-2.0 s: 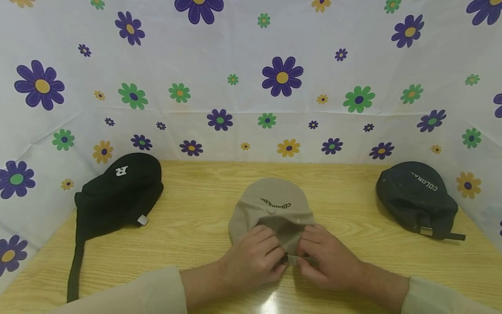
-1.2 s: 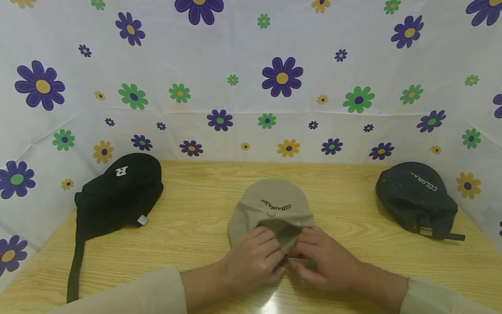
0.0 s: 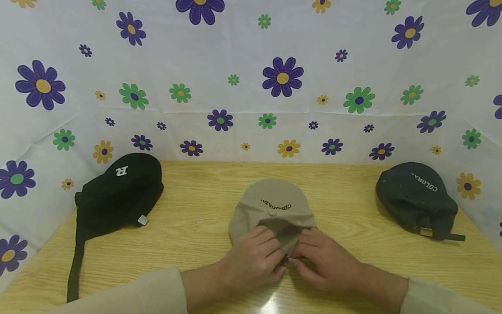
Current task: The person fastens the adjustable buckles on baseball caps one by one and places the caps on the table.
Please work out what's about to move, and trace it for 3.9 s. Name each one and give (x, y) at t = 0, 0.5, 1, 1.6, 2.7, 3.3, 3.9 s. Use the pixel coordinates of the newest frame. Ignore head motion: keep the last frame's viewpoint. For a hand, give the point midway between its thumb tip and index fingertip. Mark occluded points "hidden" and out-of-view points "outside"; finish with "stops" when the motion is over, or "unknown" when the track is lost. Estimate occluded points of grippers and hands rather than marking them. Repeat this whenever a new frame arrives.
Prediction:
right hand: (282, 255) (287, 254) (291, 255) (293, 257) (280, 253) stops

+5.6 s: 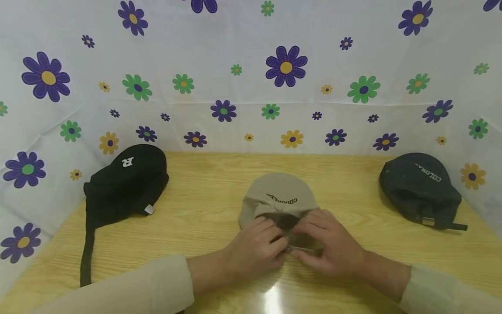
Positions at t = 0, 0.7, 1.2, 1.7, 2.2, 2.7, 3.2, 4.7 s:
beige Colorado baseball cap: (278, 207) (279, 206) (280, 206) (281, 205) (284, 203) (291, 201) (304, 197) (347, 179)
left hand: (273, 240) (279, 242) (281, 239) (279, 236) (278, 236) (268, 234) (238, 222) (124, 185)
right hand: (281, 236) (281, 244) (283, 241) (281, 238) (285, 234) (291, 227) (302, 222) (348, 198)

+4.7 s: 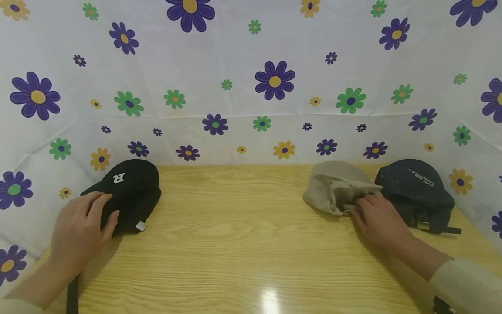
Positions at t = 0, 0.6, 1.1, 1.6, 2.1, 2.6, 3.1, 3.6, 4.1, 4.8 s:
black baseball cap with white R: (125, 197) (125, 197) (123, 199) (122, 200) (131, 202) (145, 202) (161, 202) (177, 204) (186, 204) (209, 206)
left hand: (115, 201) (116, 194) (111, 199) (108, 202) (120, 203) (134, 203) (149, 204) (164, 205) (176, 206) (196, 208)
right hand: (341, 206) (337, 206) (338, 206) (339, 207) (337, 213) (329, 219) (324, 224) (318, 225) (313, 226) (307, 227)

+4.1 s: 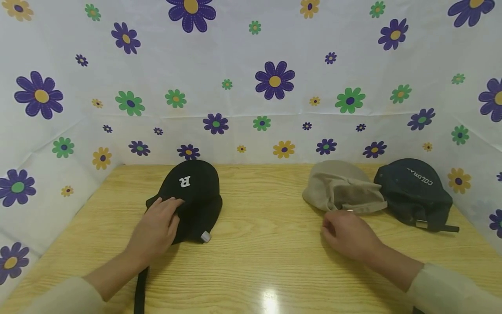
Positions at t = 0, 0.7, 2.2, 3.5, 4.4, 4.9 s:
black baseball cap with white R: (187, 201) (209, 203) (234, 204) (254, 205) stops
left hand: (177, 204) (197, 206) (223, 206) (248, 208) (218, 237) (222, 258)
right hand: (312, 224) (306, 225) (285, 228) (268, 236) (267, 239) (268, 242)

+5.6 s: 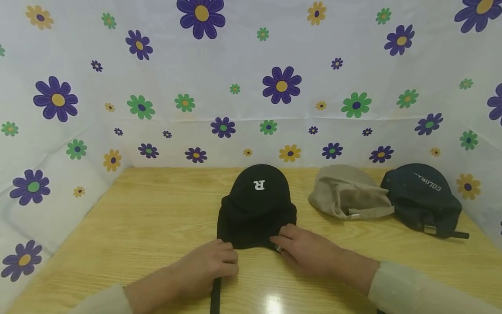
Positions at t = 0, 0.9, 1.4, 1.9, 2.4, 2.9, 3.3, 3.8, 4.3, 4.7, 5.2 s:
left hand: (224, 266) (253, 260) (257, 248) (260, 246) (258, 240) stops

